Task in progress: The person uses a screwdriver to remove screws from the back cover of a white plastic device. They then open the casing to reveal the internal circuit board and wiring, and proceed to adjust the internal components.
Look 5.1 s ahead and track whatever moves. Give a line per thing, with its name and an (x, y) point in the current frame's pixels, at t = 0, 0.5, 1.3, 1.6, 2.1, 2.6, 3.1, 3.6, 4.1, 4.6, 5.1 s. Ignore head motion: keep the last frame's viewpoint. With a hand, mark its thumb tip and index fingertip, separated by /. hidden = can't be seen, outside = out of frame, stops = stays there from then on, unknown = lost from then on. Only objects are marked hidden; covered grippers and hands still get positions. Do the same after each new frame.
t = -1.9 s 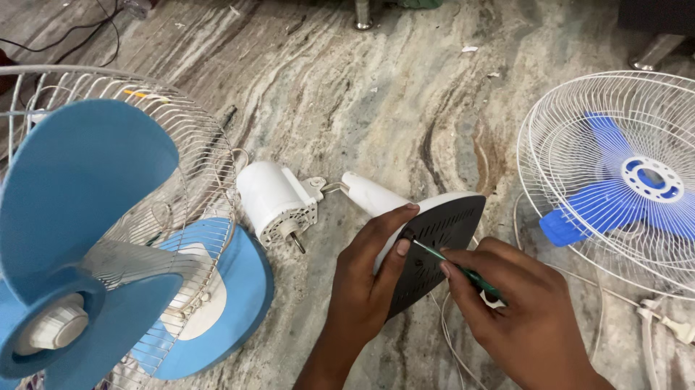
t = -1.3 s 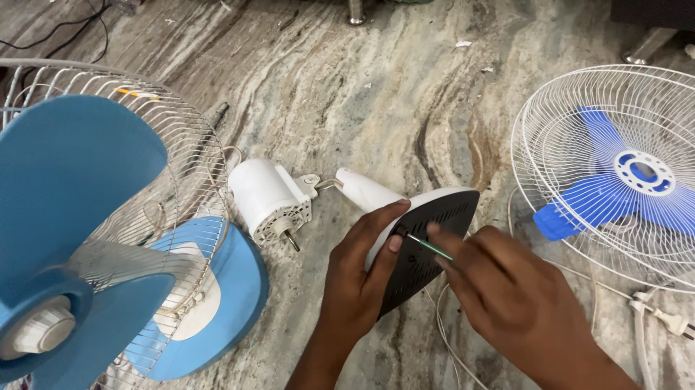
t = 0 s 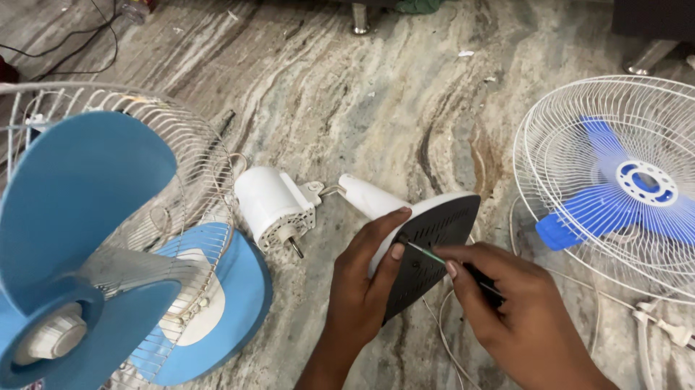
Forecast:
green screwdriver: (448, 264) (457, 264) (458, 253) (462, 255) (441, 246) (457, 260) (444, 270) (442, 264) stops
small black rubber foot with screw: (402, 239) (400, 240) (402, 240) (402, 240) (399, 237) (369, 231) (377, 236) (378, 237) (379, 240) stops
left hand: (400, 243)/(405, 213) (397, 243)/(404, 213) (399, 245)/(406, 213) (398, 243)/(404, 212) (396, 242)/(402, 211) (365, 236)/(373, 218) (378, 241)/(373, 223) (382, 243)/(376, 226) (384, 245)/(380, 228) (385, 246)/(379, 228) (387, 247)/(385, 230)
right hand: (459, 280)/(445, 255) (446, 274)/(449, 237) (469, 265)/(463, 244) (461, 266)/(464, 243) (460, 269)/(447, 246) (460, 279)/(455, 249) (448, 285)/(448, 251) (449, 278)/(450, 249) (451, 271)/(451, 248) (452, 272)/(451, 247) (449, 271)/(444, 248)

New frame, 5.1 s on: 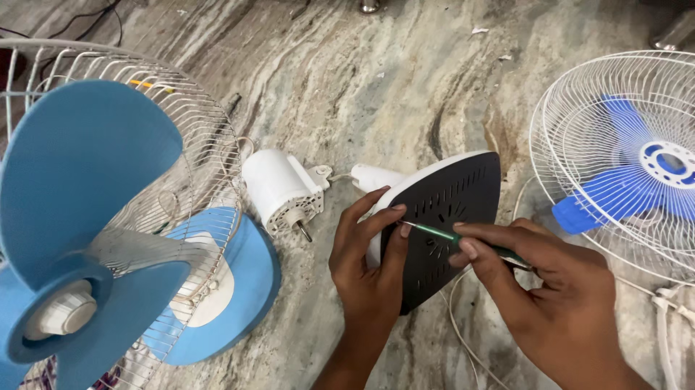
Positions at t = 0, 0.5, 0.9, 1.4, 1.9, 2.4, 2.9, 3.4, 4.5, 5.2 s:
green screwdriver: (465, 242) (466, 240) (466, 235) (475, 226) (475, 226) (465, 236) (467, 230) (451, 249) (467, 245) (460, 251)
small black rubber foot with screw: (401, 220) (404, 219) (404, 217) (405, 215) (405, 218) (399, 217) (400, 216) (397, 217) (382, 212) (396, 219)
left hand: (403, 225)/(401, 207) (405, 224)/(403, 206) (405, 224)/(403, 206) (408, 224)/(404, 206) (408, 225)/(405, 207) (402, 223)/(400, 204) (405, 222)/(399, 204) (400, 225)/(396, 204) (386, 223)/(381, 204) (397, 228)/(395, 210)
right hand: (470, 249)/(465, 225) (493, 272)/(460, 241) (475, 266)/(460, 241) (491, 240)/(509, 193) (490, 240)/(488, 215) (499, 241)/(482, 212) (489, 248)/(495, 222) (452, 270)/(446, 240) (459, 258)/(459, 228) (458, 266)/(452, 236)

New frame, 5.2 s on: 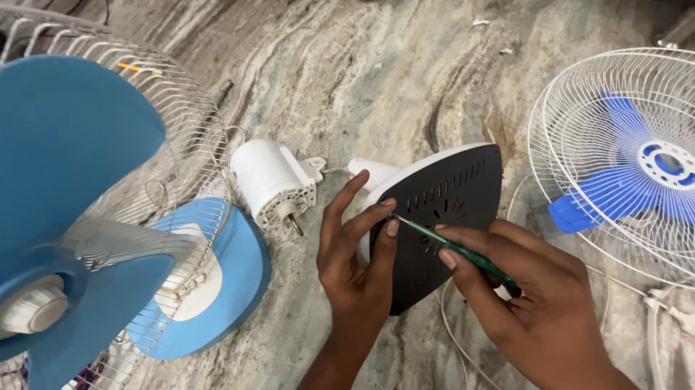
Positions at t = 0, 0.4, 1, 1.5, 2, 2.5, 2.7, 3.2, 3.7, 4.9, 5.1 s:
green screwdriver: (456, 249) (459, 240) (463, 231) (469, 239) (471, 232) (469, 234) (466, 229) (467, 224) (457, 239) (463, 251) (458, 246)
right hand: (453, 264)/(449, 233) (478, 246)/(460, 222) (478, 253)/(475, 228) (469, 257)/(479, 222) (496, 244)/(491, 210) (501, 255)/(504, 222) (515, 248)/(505, 238) (514, 250)/(502, 212) (499, 279)/(488, 256) (516, 264)/(491, 256) (516, 267)/(491, 257)

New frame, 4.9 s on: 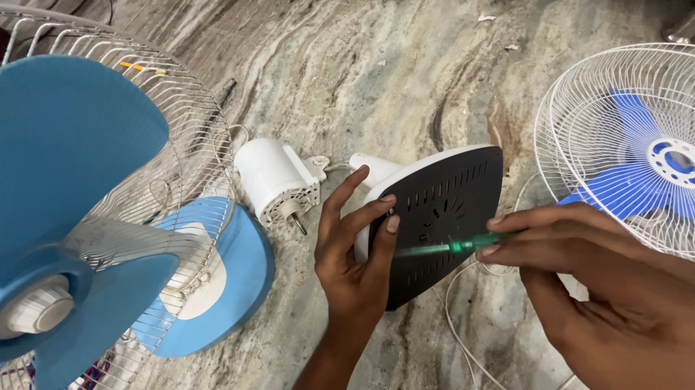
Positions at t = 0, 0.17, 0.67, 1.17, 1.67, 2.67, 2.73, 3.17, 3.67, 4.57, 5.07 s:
white fan base with black bottom cover: (433, 219) (432, 216) (437, 216) (447, 211) (447, 210) (452, 211) (452, 210) (460, 213) (447, 214) (445, 218) (421, 178)
green screwdriver: (465, 246) (460, 241) (523, 234) (493, 248) (511, 241) (521, 269) (523, 269) outside outside outside (583, 249)
small black rubber foot with screw: (391, 211) (391, 209) (405, 210) (441, 229) (454, 221) (485, 202) (489, 202) outside outside hidden hidden
left hand: (394, 219)/(390, 202) (393, 218)/(390, 201) (405, 221)/(404, 201) (438, 238)/(410, 191) (440, 242)/(406, 192) (437, 238)/(411, 190) (437, 239)/(410, 191) (438, 238)/(407, 188) (433, 251)/(395, 206) (408, 253)/(396, 231) (338, 207)/(354, 204)
right hand: (519, 259)/(494, 251) (519, 262)/(493, 252) (537, 220)/(540, 186) (445, 251)/(448, 227) (456, 238)/(463, 215) (502, 210)/(476, 209) (509, 209)/(481, 208) outside outside outside (637, 231)/(606, 230)

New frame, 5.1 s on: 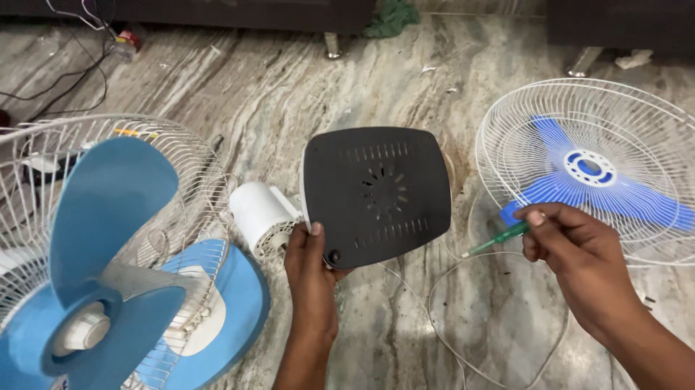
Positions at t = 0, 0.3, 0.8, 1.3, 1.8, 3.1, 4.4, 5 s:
white fan base with black bottom cover: (376, 196) (372, 185) (380, 176) (388, 181) (393, 185) (371, 169) (383, 176) (386, 177)
green screwdriver: (502, 237) (478, 220) (432, 246) (430, 260) (429, 261) (435, 250) (427, 261) (411, 256)
left hand: (314, 224)/(327, 222) (312, 218)/(326, 209) (348, 221)/(339, 209) (364, 225)/(369, 211) (369, 231)/(367, 215) (342, 228)/(349, 213) (359, 235)/(359, 217) (363, 235)/(365, 216)
right hand: (532, 218)/(515, 221) (511, 212)/(501, 216) (443, 254)/(424, 238) (436, 269)/(423, 251) (432, 271)/(421, 253) (438, 268)/(426, 246) (435, 274)/(421, 252) (430, 273)/(417, 254)

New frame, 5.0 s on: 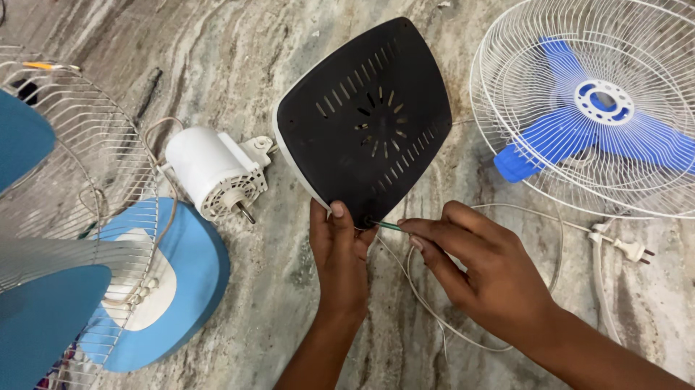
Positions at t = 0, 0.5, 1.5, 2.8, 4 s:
white fan base with black bottom cover: (364, 122) (364, 124) (366, 125) (374, 130) (387, 144)
green screwdriver: (395, 226) (395, 226) (410, 239) (412, 241) (393, 243)
left hand: (334, 201)/(339, 174) (333, 202)/(338, 173) (334, 202)/(339, 176) (344, 206)/(347, 181) (359, 209)/(364, 190)
right hand: (420, 249)/(404, 225) (420, 250)/(405, 226) (413, 251)/(395, 232) (412, 252)/(395, 230) (426, 274)/(409, 237)

